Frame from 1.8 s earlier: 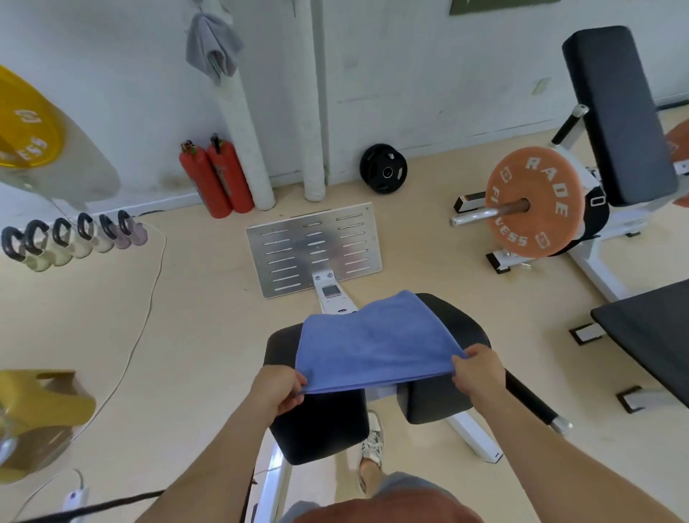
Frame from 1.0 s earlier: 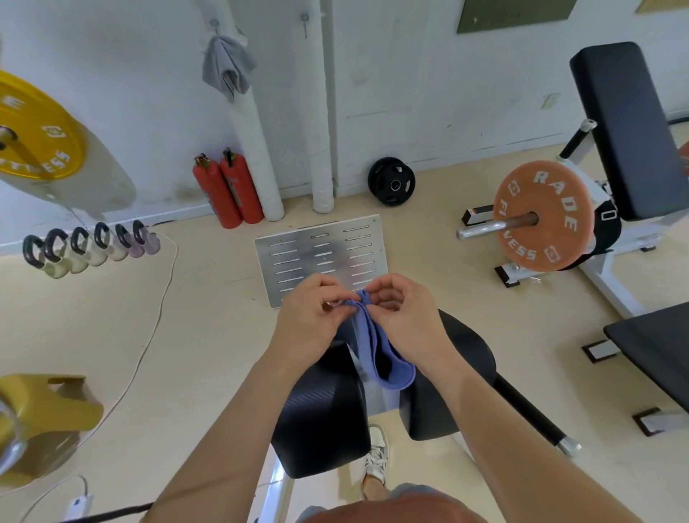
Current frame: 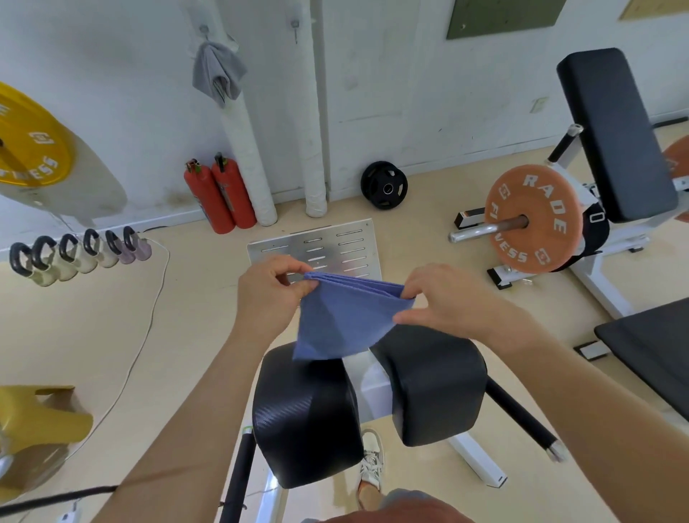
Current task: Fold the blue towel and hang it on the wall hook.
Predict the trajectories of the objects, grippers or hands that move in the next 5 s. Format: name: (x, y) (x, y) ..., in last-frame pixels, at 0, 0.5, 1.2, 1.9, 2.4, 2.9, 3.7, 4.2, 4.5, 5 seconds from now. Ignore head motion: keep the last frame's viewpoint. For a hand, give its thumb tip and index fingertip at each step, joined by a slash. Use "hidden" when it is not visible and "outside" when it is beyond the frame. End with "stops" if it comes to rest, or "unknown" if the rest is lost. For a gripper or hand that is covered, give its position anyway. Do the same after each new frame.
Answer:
blue towel: (344, 314) (384, 225) (428, 339) (428, 354) (429, 353) (431, 353) (420, 349) (413, 362) (412, 363) (383, 326)
left hand: (313, 279)/(316, 272) (349, 203)/(348, 190) (408, 383)/(411, 381) (422, 419)/(429, 419) (431, 398)/(429, 395) (436, 400)/(459, 376) (416, 343)/(415, 345) (383, 335)/(368, 325) (393, 332)/(387, 341) (353, 334)/(357, 309)
right hand: (392, 314)/(404, 307) (423, 192)/(427, 196) (496, 364)/(496, 376) (475, 416)/(448, 398) (478, 416)/(463, 416) (483, 408)/(473, 418) (412, 314)/(414, 313) (404, 321)/(405, 326) (399, 321)/(401, 324) (391, 308)/(386, 306)

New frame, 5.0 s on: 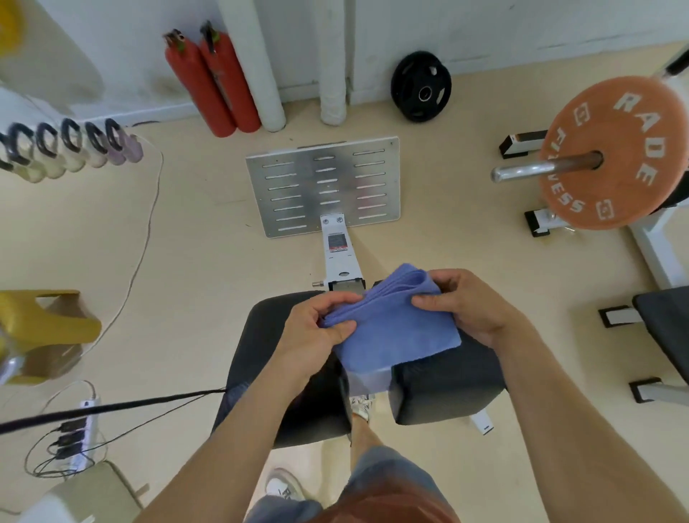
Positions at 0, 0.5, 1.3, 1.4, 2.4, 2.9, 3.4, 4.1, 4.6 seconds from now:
blue towel: (393, 324) (47, 518) outside outside outside hidden hidden hidden hidden
left hand: (352, 328)/(362, 300) (23, 489)/outside outside outside outside unknown
right hand: (409, 300)/(402, 292) (51, 488)/(39, 474) outside outside unknown

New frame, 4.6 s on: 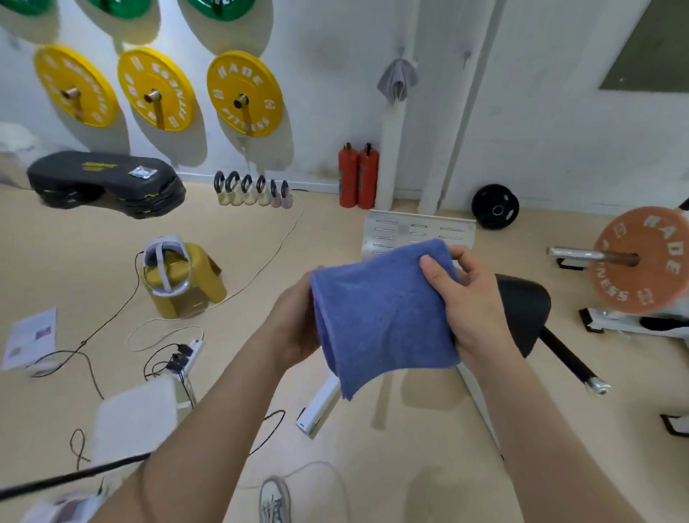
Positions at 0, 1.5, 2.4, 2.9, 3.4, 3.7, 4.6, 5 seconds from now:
blue towel: (383, 315) (279, 92) (405, 54) (445, 71) (460, 90) (463, 102) (463, 89) (460, 93)
left hand: (338, 273)/(355, 287) (259, 43)/(249, 49) (397, 3)/(400, 9) (442, 29)/(439, 31) (457, 53)/(463, 56) (455, 75)/(464, 72) (452, 67)/(460, 63) (451, 53)/(455, 51)
right hand: (422, 255)/(424, 251) (280, 50)/(283, 34) (412, 18)/(407, 10) (452, 23)/(450, 25) (474, 57)/(474, 59) (473, 72)/(473, 72) (461, 67)/(472, 65) (466, 56)/(467, 55)

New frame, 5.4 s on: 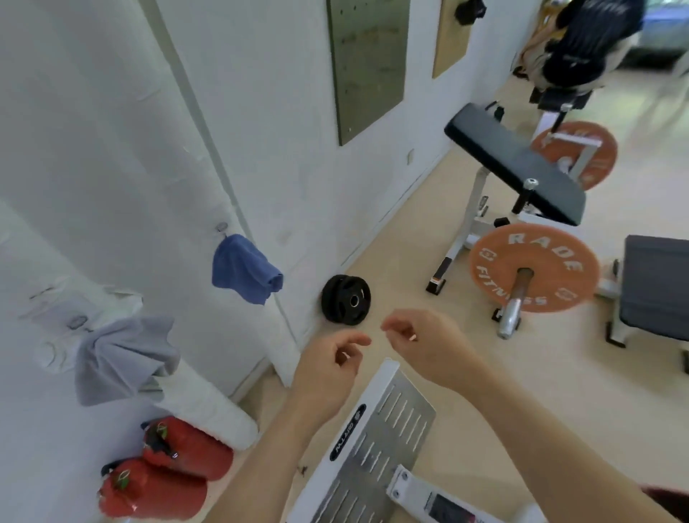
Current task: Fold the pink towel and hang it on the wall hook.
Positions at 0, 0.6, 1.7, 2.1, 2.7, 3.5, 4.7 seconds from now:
left hand: (354, 353)/(373, 344) outside outside outside outside outside outside
right hand: (393, 331)/(385, 336) outside outside outside outside outside outside

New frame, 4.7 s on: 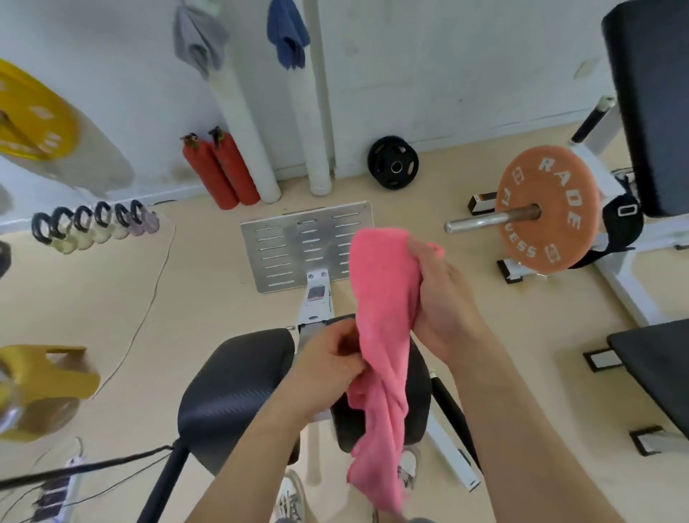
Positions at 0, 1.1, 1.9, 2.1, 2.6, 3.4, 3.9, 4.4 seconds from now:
pink towel: (382, 350) (175, 260) (290, 332) (287, 332) (249, 334) (192, 303) (158, 300) (135, 302)
left hand: (359, 357)/(382, 340) (4, 158)/(9, 166) (195, 372)/(191, 382) (189, 380)/(174, 395) (182, 303)/(194, 292) (185, 261)/(188, 244) (166, 241)/(172, 224) (131, 233)/(133, 206)
right hand: (409, 241)/(385, 249) (289, 253)/(303, 260) (378, 351)/(378, 347) (393, 363)/(385, 355) (307, 297)/(300, 299) (209, 272)/(189, 266) (160, 236)/(136, 225) (146, 227)/(139, 214)

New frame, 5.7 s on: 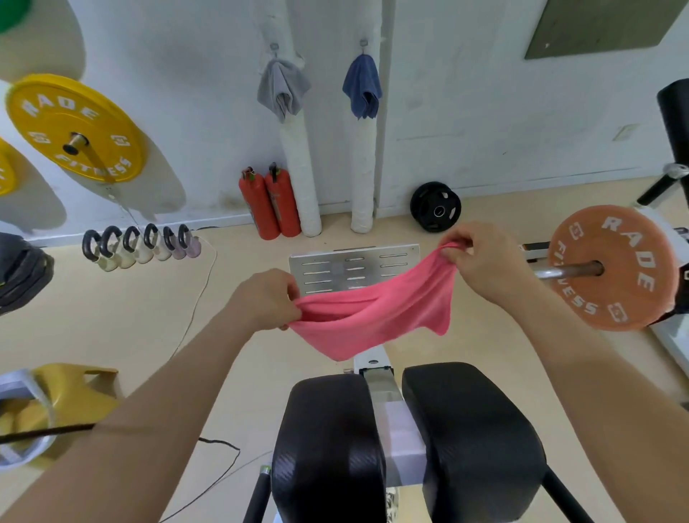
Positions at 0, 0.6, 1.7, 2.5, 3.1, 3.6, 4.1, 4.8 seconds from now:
pink towel: (382, 311) (383, 301) (397, 305) (371, 322) (361, 297) (352, 424) (351, 433) (353, 433)
left hand: (289, 311)/(297, 308) (290, 321)/(303, 308) (311, 319)/(314, 326) (301, 316)/(303, 315) (274, 307)/(281, 297) (279, 466)/(287, 447) (279, 455)/(289, 462) (281, 457)/(278, 452)
right hand: (446, 250)/(437, 248) (437, 237)/(430, 231) (436, 244)/(427, 241) (440, 267)/(423, 268) (453, 290)/(453, 288) (442, 453)/(448, 463) (439, 472)/(441, 465) (433, 462)/(428, 455)

